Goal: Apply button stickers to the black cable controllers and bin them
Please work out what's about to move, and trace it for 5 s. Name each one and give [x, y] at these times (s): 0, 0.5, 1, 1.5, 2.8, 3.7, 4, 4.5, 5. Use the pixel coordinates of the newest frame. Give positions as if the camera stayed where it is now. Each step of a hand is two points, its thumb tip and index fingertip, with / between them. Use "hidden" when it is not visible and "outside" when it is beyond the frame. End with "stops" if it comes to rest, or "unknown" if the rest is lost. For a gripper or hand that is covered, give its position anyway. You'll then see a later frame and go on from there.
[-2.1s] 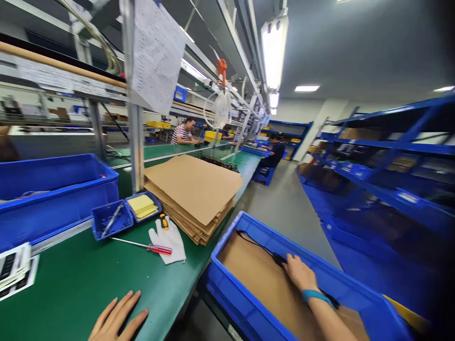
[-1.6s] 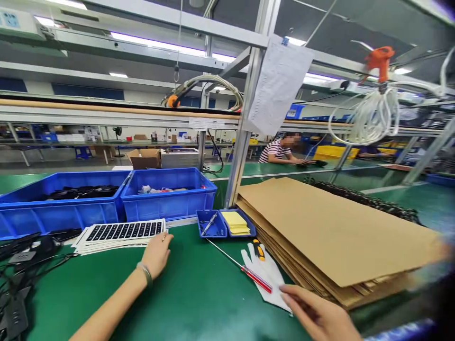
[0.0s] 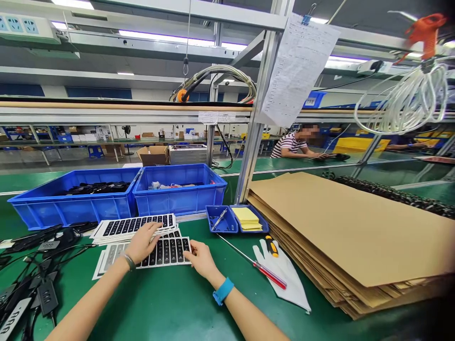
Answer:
white sheet of black stickers: [146, 254] [144, 270] [143, 270] [139, 295] [137, 266] stops
black cable controller: hidden hidden hidden hidden [38, 272] [175, 272] stops
black button sticker: hidden hidden hidden [188, 272] [187, 240] [179, 269] [177, 273] stops
left hand: [160, 236]/[166, 230] [156, 215]/[156, 220] [183, 251]/[183, 254] [180, 262]/[177, 271] [52, 274]/[35, 263] [178, 290]/[179, 266] [179, 289]/[179, 267] stops
right hand: [183, 253]/[184, 253] [190, 253]/[189, 253] [187, 258]/[187, 255] [183, 267]/[183, 259] [195, 237]/[198, 235] [180, 256]/[184, 257] [178, 260]/[181, 260] stops

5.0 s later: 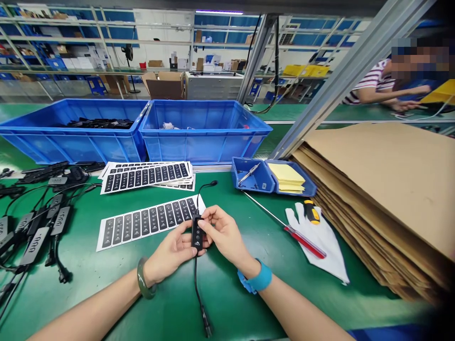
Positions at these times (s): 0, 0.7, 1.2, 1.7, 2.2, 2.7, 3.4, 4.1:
white sheet of black stickers: [149, 221] [149, 221] [149, 221] [149, 221] [149, 221] [148, 235] [151, 244] [151, 248]
black cable controller: [197, 233] [199, 233] [201, 230] [197, 232] [202, 232] [264, 224] stops
black button sticker: [198, 233] [199, 233] [201, 229] [196, 228] [200, 224] hidden hidden hidden
left hand: [202, 249]/[200, 224] [204, 250]/[200, 225] [206, 257]/[206, 229] [203, 238]/[207, 232] [198, 228]/[203, 229] [181, 219]/[181, 204] [187, 218]/[190, 220] [191, 225]/[189, 234]
right hand: [199, 220]/[203, 220] [200, 221]/[202, 220] [189, 245]/[195, 207] [202, 216]/[192, 210] [205, 217]/[195, 201] [211, 209]/[204, 201] [200, 219]/[197, 221] [195, 236]/[190, 238]

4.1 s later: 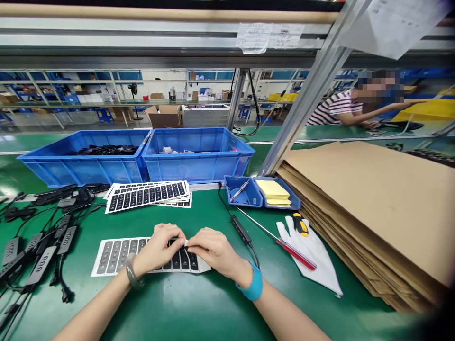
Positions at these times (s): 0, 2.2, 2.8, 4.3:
white sheet of black stickers: [151, 256] hidden [153, 220] [153, 220]
black cable controller: hidden hidden [17, 264] [180, 244]
black button sticker: [193, 259] [219, 204] [187, 219] [182, 244]
right hand: [190, 247]/[185, 249] [235, 229]/[215, 213] [189, 221]/[192, 214] [181, 233]/[184, 229]

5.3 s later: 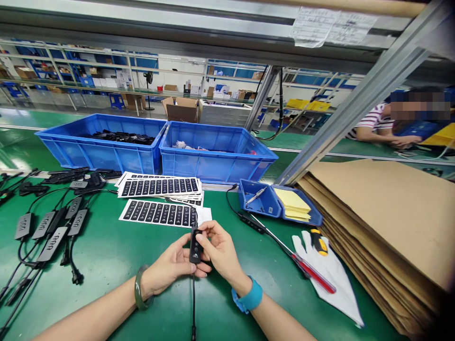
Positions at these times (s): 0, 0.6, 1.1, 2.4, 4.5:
white sheet of black stickers: [166, 214] [166, 214] [166, 214] [165, 219] [148, 231]
black cable controller: [196, 246] [196, 246] [197, 240] hidden [255, 228]
left hand: [202, 267]/[202, 237] [204, 262]/[202, 236] [208, 268]/[208, 249] [172, 224]/[175, 209] [87, 216]/[86, 218]
right hand: [198, 235]/[199, 232] [196, 235]/[198, 232] [188, 256]/[191, 223] [245, 217]/[236, 209] [213, 225]/[214, 221]

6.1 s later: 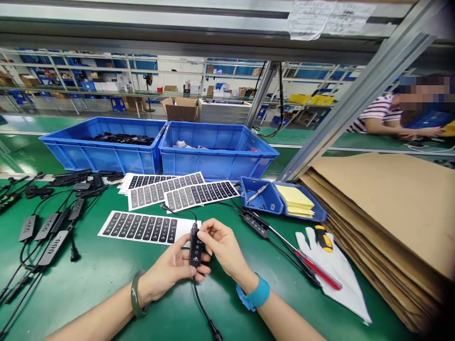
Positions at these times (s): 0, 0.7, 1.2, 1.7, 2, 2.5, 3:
left hand: [202, 270]/[201, 235] [202, 270]/[201, 237] [201, 267]/[200, 237] [202, 267]/[199, 236] [203, 267]/[200, 236] [207, 275]/[207, 244] [198, 247]/[204, 252]
right hand: [199, 231]/[201, 233] [198, 232]/[200, 233] [198, 233]/[200, 234] [196, 234]/[199, 235] [197, 234]/[200, 235] [187, 263]/[191, 223] [195, 237]/[190, 219]

